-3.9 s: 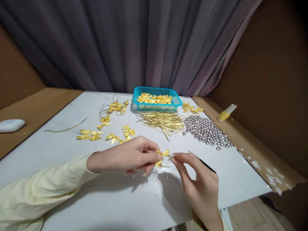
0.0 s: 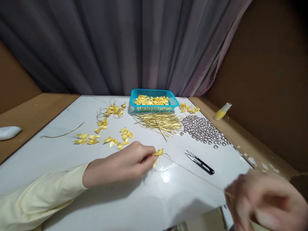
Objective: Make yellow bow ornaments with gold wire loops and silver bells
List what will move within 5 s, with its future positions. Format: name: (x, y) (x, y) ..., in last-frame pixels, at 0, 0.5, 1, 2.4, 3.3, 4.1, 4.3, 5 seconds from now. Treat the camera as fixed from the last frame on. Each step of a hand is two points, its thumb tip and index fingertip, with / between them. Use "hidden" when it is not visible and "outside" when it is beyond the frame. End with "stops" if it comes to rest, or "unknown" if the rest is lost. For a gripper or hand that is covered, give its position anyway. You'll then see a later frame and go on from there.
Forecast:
yellow bow with gold loop and bell: (158, 154) (158, 155) (156, 154) (165, 148) (165, 148) (164, 150) stops
sewing needle with thread: (227, 193) hidden hidden (167, 156) stops
left hand: (156, 159)/(146, 170) (156, 158)/(146, 171) (155, 159)/(146, 170) (167, 151)/(156, 169) (167, 151)/(156, 170) (166, 156)/(158, 172) (164, 157)/(158, 173) (164, 154)/(155, 172)

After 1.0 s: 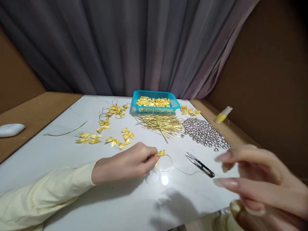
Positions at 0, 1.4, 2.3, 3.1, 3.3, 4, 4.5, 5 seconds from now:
yellow bow with gold loop and bell: (159, 155) (168, 149) (169, 148) (167, 150) (166, 151) (166, 150) (167, 150) (168, 152)
left hand: (158, 159)/(149, 169) (170, 151)/(159, 168) (171, 152)/(160, 170) (169, 156)/(162, 172) (168, 157)/(161, 173) (167, 154)/(158, 172) (168, 153)/(161, 172) (168, 158)/(159, 177)
right hand: (218, 196)/(211, 192) (175, 164)/(170, 170) (176, 163)/(170, 167) (177, 163)/(169, 166) (178, 164)/(169, 166) (178, 164)/(171, 168) (177, 165)/(170, 168) (176, 166)/(170, 173)

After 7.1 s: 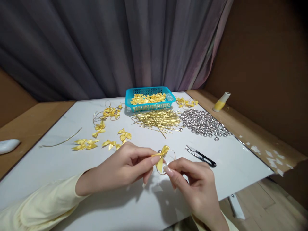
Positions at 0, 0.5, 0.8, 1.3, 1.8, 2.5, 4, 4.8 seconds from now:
yellow bow with gold loop and bell: (162, 155) (161, 155) (161, 156) (161, 159) (162, 165) (162, 165) (161, 165) (162, 154)
left hand: (160, 159)/(149, 183) (159, 156)/(146, 178) (158, 158)/(149, 179) (159, 160)/(149, 183) (162, 165)/(155, 185) (165, 167)/(157, 181) (164, 164)/(159, 179) (163, 154)/(157, 169)
right hand: (169, 168)/(168, 181) (168, 169)/(167, 182) (167, 169)/(167, 182) (175, 169)/(172, 171) (172, 173)/(164, 167) (171, 171)/(165, 169) (171, 169)/(164, 168) (173, 166)/(171, 171)

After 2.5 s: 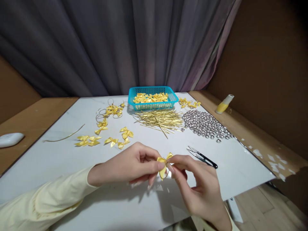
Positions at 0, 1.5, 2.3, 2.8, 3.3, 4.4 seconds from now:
yellow bow with gold loop and bell: (165, 163) (164, 163) (165, 153) (165, 151) stops
sewing needle with thread: (167, 164) (167, 163) (171, 158) (167, 158) (166, 157) (165, 155)
left hand: (168, 165)/(160, 179) (167, 162)/(162, 176) (166, 152)/(160, 167) (165, 152)/(160, 168) (162, 152)/(161, 167) (163, 151)/(159, 171)
right hand: (174, 169)/(168, 167) (174, 167)/(168, 166) (175, 164)/(173, 169) (171, 165)/(168, 172) (168, 164)/(161, 167) (170, 161)/(162, 161)

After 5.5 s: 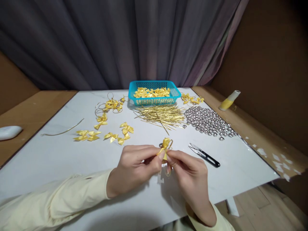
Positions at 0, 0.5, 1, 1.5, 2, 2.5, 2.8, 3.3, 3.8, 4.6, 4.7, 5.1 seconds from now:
left hand: (162, 154)/(164, 170) (162, 150)/(160, 169) (162, 150)/(160, 168) (162, 150)/(159, 169) (164, 153)/(159, 173) (164, 155)/(162, 171) (164, 153)/(161, 172) (164, 143)/(157, 167) (165, 143)/(164, 160) (167, 149)/(161, 172) (169, 152)/(163, 175) (164, 147)/(158, 167)
right hand: (169, 157)/(161, 156) (169, 157)/(160, 157) (168, 157)/(160, 157) (171, 158)/(162, 159) (175, 160)/(162, 157) (175, 160)/(161, 157) (173, 160)/(164, 155) (171, 163)/(165, 160) (169, 165)/(166, 165) (171, 156)/(164, 164) (171, 157)/(165, 160) (168, 160)/(164, 163)

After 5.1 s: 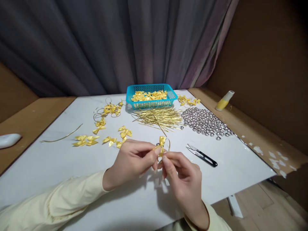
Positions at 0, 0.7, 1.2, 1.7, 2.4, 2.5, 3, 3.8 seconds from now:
yellow bow with gold loop and bell: (162, 147) (159, 145) (159, 145) (160, 154) (157, 162) (157, 162) (158, 161) (160, 161)
left hand: (160, 149)/(155, 169) (156, 148)/(150, 169) (157, 150)/(152, 168) (154, 162)/(146, 177) (150, 167)/(140, 177) (150, 167)/(139, 175) (152, 168)/(142, 178) (156, 168)/(149, 179)
right hand: (165, 162)/(161, 164) (163, 165)/(156, 167) (169, 159)/(167, 156) (163, 157)/(167, 168) (162, 157)/(168, 173) (163, 157)/(169, 172) stops

